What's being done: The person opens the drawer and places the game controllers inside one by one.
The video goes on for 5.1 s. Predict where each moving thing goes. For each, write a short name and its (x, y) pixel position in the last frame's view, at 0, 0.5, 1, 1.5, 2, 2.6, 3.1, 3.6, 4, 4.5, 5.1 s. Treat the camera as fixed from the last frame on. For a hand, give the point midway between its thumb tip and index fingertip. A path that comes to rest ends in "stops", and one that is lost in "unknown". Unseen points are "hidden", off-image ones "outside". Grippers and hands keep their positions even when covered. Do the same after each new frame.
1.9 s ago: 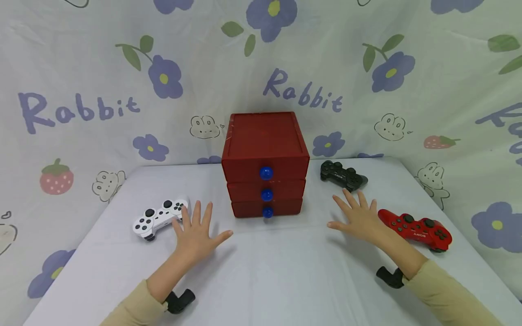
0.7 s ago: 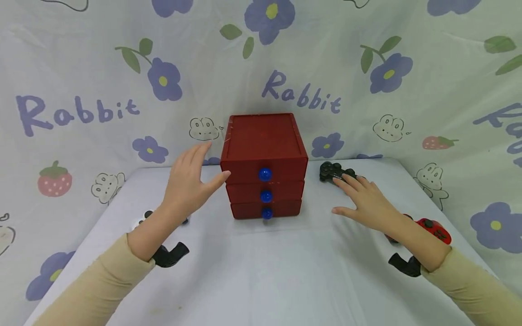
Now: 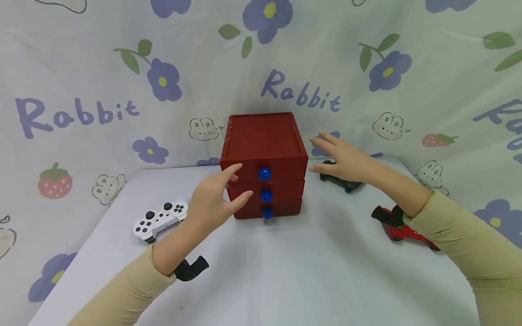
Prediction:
red top drawer with blue knob: (264, 169) (264, 169) (264, 169) (265, 171) (264, 170) (265, 171) (264, 171) (265, 178) (265, 185) (265, 193) (265, 205)
left hand: (237, 181) (249, 182) (259, 178) (264, 175) (263, 175) (262, 174) (262, 177) (262, 186) (263, 196) (263, 209) (265, 225)

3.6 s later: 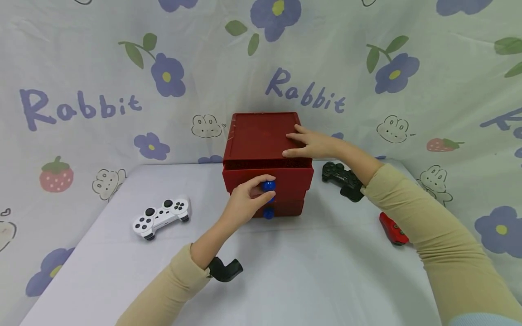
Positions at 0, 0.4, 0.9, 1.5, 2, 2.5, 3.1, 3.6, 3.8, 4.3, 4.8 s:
red top drawer with blue knob: (268, 178) (268, 185) (268, 193) (268, 205) (269, 213) (270, 218) stops
left hand: (266, 187) (266, 196) (267, 210) (268, 226) (269, 241) (269, 250) (188, 199) (157, 177) (156, 186) (155, 217) (154, 219)

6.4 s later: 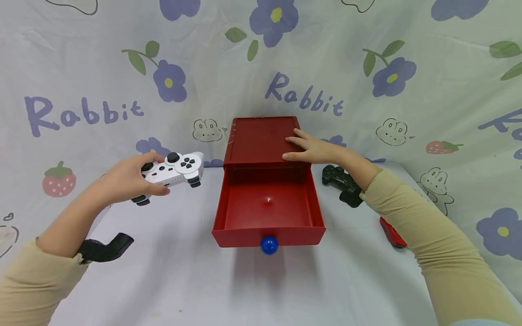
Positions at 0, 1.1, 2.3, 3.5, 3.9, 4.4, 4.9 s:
white game controller: (170, 172) (256, 178) (271, 201) (269, 191) stops
left hand: (158, 178) (244, 185) (262, 207) (262, 195) (265, 189) (265, 236) (267, 253)

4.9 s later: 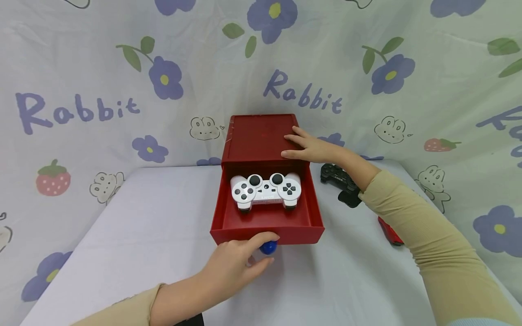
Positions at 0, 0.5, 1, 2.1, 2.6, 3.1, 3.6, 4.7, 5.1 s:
red top drawer with blue knob: (268, 220) (268, 219) (267, 210) (267, 199) (265, 187) (266, 179) (265, 173) stops
left hand: (266, 253) (269, 250) (268, 233) (267, 218) (265, 201) (265, 188) (264, 181) (253, 167) (231, 140)

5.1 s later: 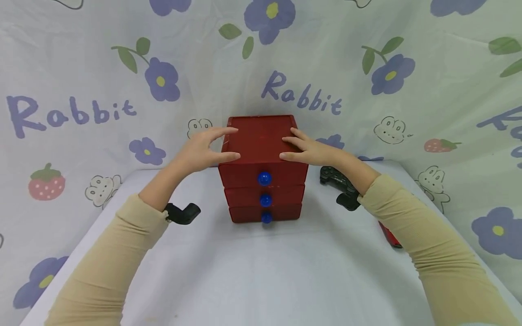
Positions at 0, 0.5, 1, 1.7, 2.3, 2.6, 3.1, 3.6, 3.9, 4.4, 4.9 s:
red middle drawer with blue knob: (266, 197) (266, 197) (266, 197) (266, 197) (266, 197) (266, 197) (264, 197) (264, 200) (264, 204) (264, 209) (265, 217)
left hand: (228, 143) (223, 147) (220, 151) unknown

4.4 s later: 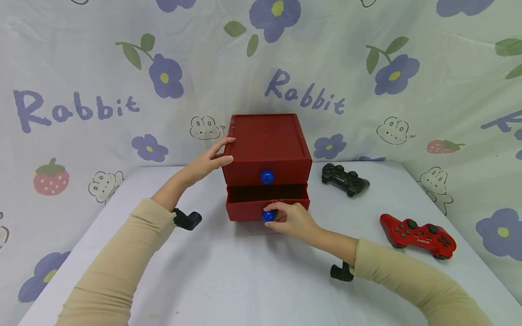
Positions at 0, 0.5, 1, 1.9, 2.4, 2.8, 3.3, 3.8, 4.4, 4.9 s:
red middle drawer with blue knob: (268, 207) (268, 215) (269, 220) (269, 229) (271, 236) stops
right hand: (257, 221) (257, 229) (258, 238) (258, 258) (261, 270) (260, 276) (267, 282) (334, 247) (392, 219) (402, 230)

